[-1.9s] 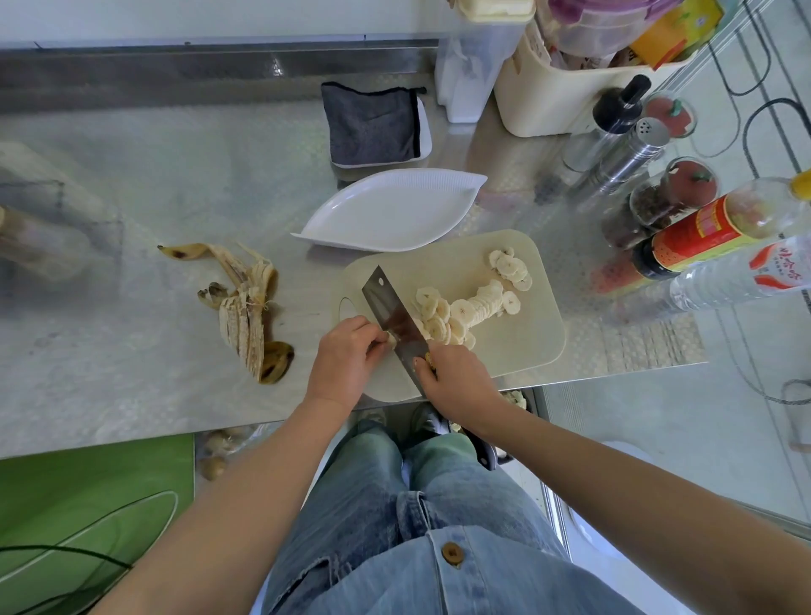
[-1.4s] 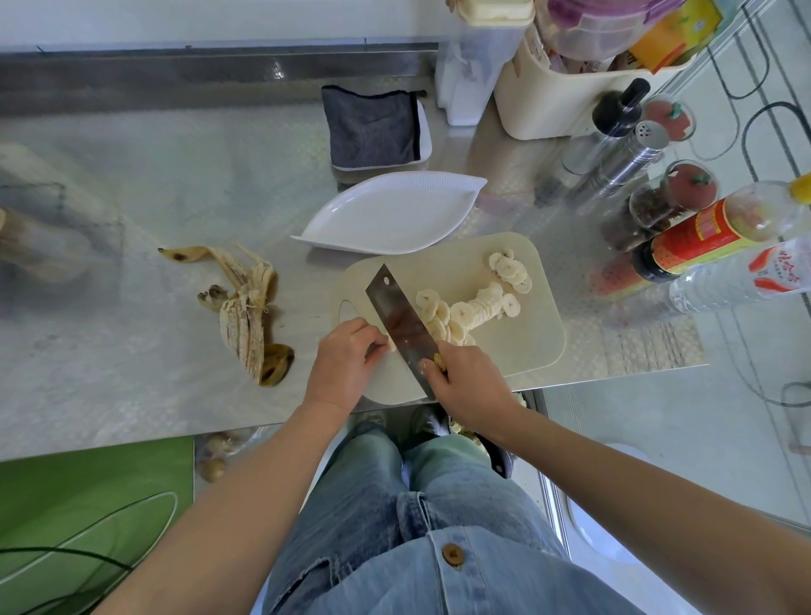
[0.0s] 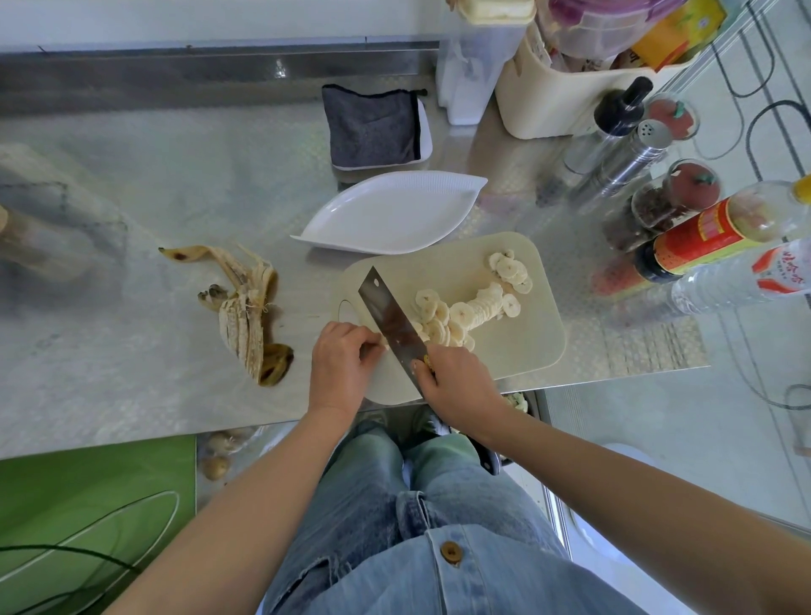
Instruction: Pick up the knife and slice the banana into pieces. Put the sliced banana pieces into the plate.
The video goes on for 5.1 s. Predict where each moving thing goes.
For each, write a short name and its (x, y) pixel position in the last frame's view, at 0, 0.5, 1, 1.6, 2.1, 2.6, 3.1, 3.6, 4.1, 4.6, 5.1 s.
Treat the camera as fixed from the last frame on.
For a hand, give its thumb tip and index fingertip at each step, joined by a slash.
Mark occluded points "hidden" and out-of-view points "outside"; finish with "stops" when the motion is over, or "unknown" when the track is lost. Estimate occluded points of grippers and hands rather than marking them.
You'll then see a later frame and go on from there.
cleaver with black handle: (400, 330) (404, 323) (402, 330) (406, 323) (403, 329) (415, 314) (463, 293) (447, 290) (440, 295) (364, 250) (335, 243)
single banana slice: hidden hidden hidden hidden hidden hidden hidden (452, 290) (426, 295) (360, 232) (343, 209)
left hand: (376, 349)/(377, 344) (379, 345)/(376, 339) (379, 345)/(376, 340) (380, 345)/(378, 340) (379, 345)/(378, 342) (382, 340)/(378, 339) (386, 326)/(373, 325) (440, 275)/(464, 301) (415, 285)/(441, 297) (329, 228)/(357, 232) (296, 217)/(329, 235)
right hand: (417, 357)/(435, 374) (419, 350)/(438, 370) (418, 355)/(435, 374) (423, 350)/(442, 370) (419, 354)/(437, 373) (430, 343)/(446, 361) (480, 330)/(501, 342) (502, 330)/(493, 315) (453, 346)/(425, 305) (372, 257)/(346, 229) (337, 221)/(310, 200)

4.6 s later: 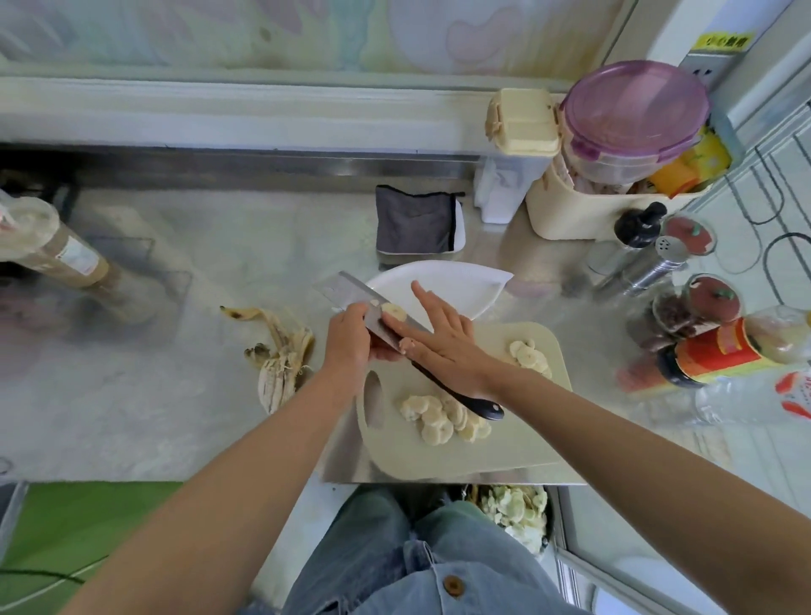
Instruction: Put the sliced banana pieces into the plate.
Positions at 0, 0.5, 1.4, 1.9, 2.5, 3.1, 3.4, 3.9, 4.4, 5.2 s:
cleaver with black handle: (395, 331) (371, 320) (375, 329) (371, 330) (373, 324) (451, 320) (592, 362) (585, 382) (556, 383) (438, 316)
single banana slice: (394, 312) (381, 290) (382, 292) (383, 293) (383, 293) (383, 293) (383, 293) (383, 293) (383, 293) hidden
small cluster of banana slices: (528, 358) (528, 358) (528, 358) (528, 358) (528, 358) (528, 358) (528, 358) (528, 358) (525, 358) (404, 297)
left hand: (367, 309)/(391, 314) (340, 295)/(367, 313) (337, 297)/(362, 316) (338, 304)/(356, 324) (341, 300)/(360, 315) (428, 290)/(448, 316) (494, 351)/(498, 368) (504, 360)/(506, 367) (507, 359)/(512, 367) (423, 321)/(427, 300)
right hand: (402, 340)/(382, 313) (375, 305)/(355, 283) (375, 296)/(379, 278) (378, 294)/(375, 285) (384, 293)/(375, 283) (475, 349)/(467, 340) (608, 386)/(605, 415) (602, 400)/(606, 425) (574, 396)/(588, 423) (447, 328)/(455, 346)

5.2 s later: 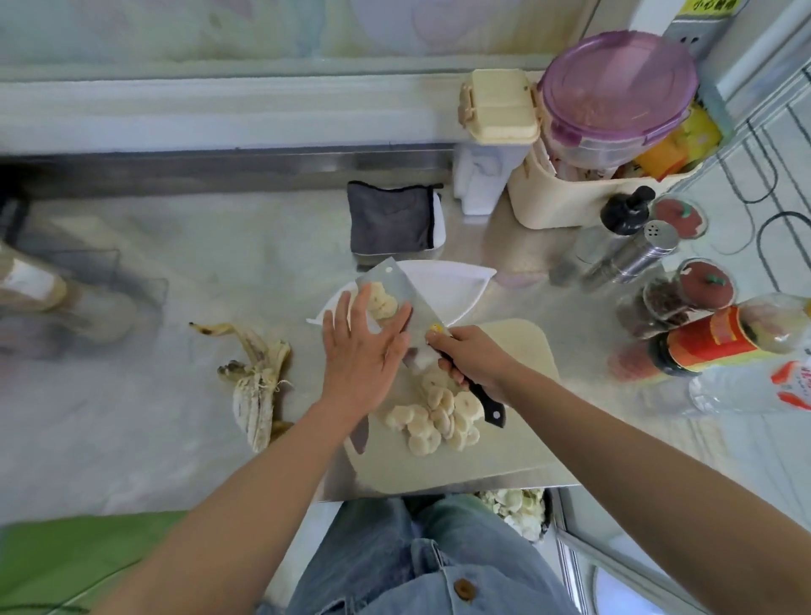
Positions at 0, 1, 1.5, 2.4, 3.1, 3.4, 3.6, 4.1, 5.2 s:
cleaver with black handle: (417, 322) (419, 329) (431, 338) (514, 352) (531, 420) (505, 424) (515, 419) (527, 415) (435, 321)
small cluster of banana slices: (381, 302) (369, 304) (360, 306) (360, 306) (360, 306) (360, 306) (360, 306) (360, 306) hidden
row of banana slices: (488, 394) (488, 394) (488, 394) (488, 394) (481, 390) (476, 380) (479, 376) (493, 367) (407, 291)
left hand: (401, 330)/(405, 304) (388, 324)/(391, 295) (386, 309)/(384, 285) (398, 358)/(393, 359) (480, 420)/(459, 384) (480, 411)/(458, 386) (481, 403)/(463, 382) (490, 393)/(478, 374) (386, 306)/(376, 279)
right hand: (427, 334)/(437, 352) (437, 341)/(445, 359) (446, 348)/(462, 367) (531, 369)/(544, 394) (551, 434)/(562, 463) (526, 435)/(543, 461) (536, 432)/(551, 458) (549, 427)/(560, 450) (452, 329)/(468, 352)

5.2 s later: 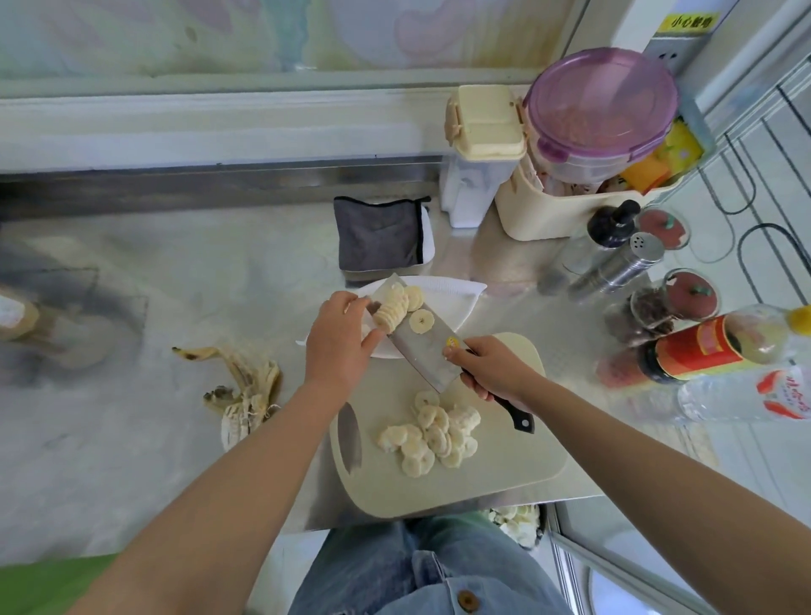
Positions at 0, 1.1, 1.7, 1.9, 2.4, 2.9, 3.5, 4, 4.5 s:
cleaver with black handle: (427, 340) (461, 368) (465, 366) (490, 369) (518, 429) (475, 446) (485, 412) (446, 339) (444, 334)
row of banana slices: (398, 308) (392, 312) (377, 315) (377, 315) (377, 315) (377, 315) (377, 315) hidden hidden
heap of banana slices: (447, 429) (447, 429) (447, 429) (447, 429) (447, 429) (445, 427) (459, 382) (421, 314) (427, 313)
left hand: (377, 325)/(366, 297) (407, 336)/(401, 303) (407, 328)/(404, 300) (414, 353)/(415, 340) (460, 475)/(422, 421) (435, 458)/(416, 421) (447, 406)/(428, 367) (399, 332)/(392, 296) (440, 332)/(432, 284)
right hand: (445, 348)/(461, 371) (481, 375)/(498, 394) (491, 376)/(513, 395) (518, 383)/(538, 411) (540, 442)/(558, 476) (492, 456)/(506, 480) (501, 423)/(522, 448) (459, 349)/(471, 369) (449, 342)/(460, 364)

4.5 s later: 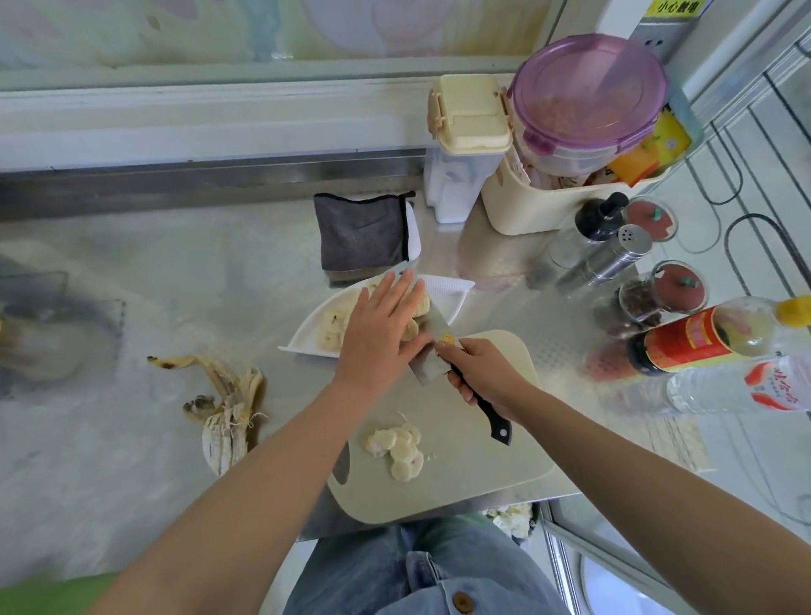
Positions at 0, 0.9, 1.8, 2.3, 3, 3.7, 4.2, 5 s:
cleaver with black handle: (432, 335) (459, 337) (449, 351) (448, 351) (449, 354) (474, 333) (450, 355) (421, 337)
heap of banana slices: (414, 313) (410, 311) hidden hidden hidden (381, 326) stops
left hand: (428, 333)/(419, 283) (430, 329)/(433, 300) (436, 330)/(434, 299) (431, 329)/(431, 295) (406, 320)/(404, 290) (380, 327)/(370, 294) (359, 338)/(340, 304) (345, 347)/(329, 318)
right hand: (437, 343)/(449, 366) (475, 350)/(492, 373) (464, 363)/(476, 384) (465, 365)/(480, 387) (466, 368)/(486, 392) (491, 351)/(498, 379) (476, 357)/(487, 386) (446, 359)/(455, 370)

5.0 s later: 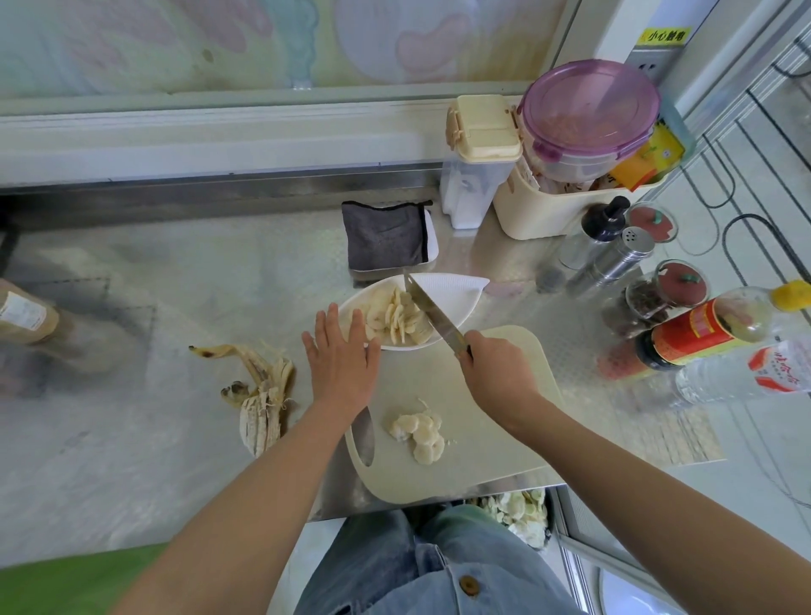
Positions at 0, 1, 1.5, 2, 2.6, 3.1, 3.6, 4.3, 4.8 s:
cleaver with black handle: (442, 325) (503, 428) (454, 452) (436, 460) (489, 357) (463, 314) (470, 309) (477, 316) (478, 319)
clump of banana slices: (419, 435) (419, 435) (419, 435) (411, 438) (465, 332) (437, 292) (414, 283) stops
left hand: (371, 336)/(356, 311) (394, 449)/(377, 411) (403, 457)/(374, 418) (407, 444)/(383, 404) (389, 390)/(389, 354) (445, 330)/(453, 305) (427, 308)/(429, 293) (428, 301)/(427, 281) (421, 291)/(418, 270)
right hand: (466, 345)/(474, 355) (526, 446)/(532, 476) (476, 471)/(485, 498) (453, 473)/(463, 497) (501, 374)/(506, 397) (472, 328)/(471, 348) (485, 323)/(484, 342) (494, 334)/(495, 354) (499, 339)/(504, 359)

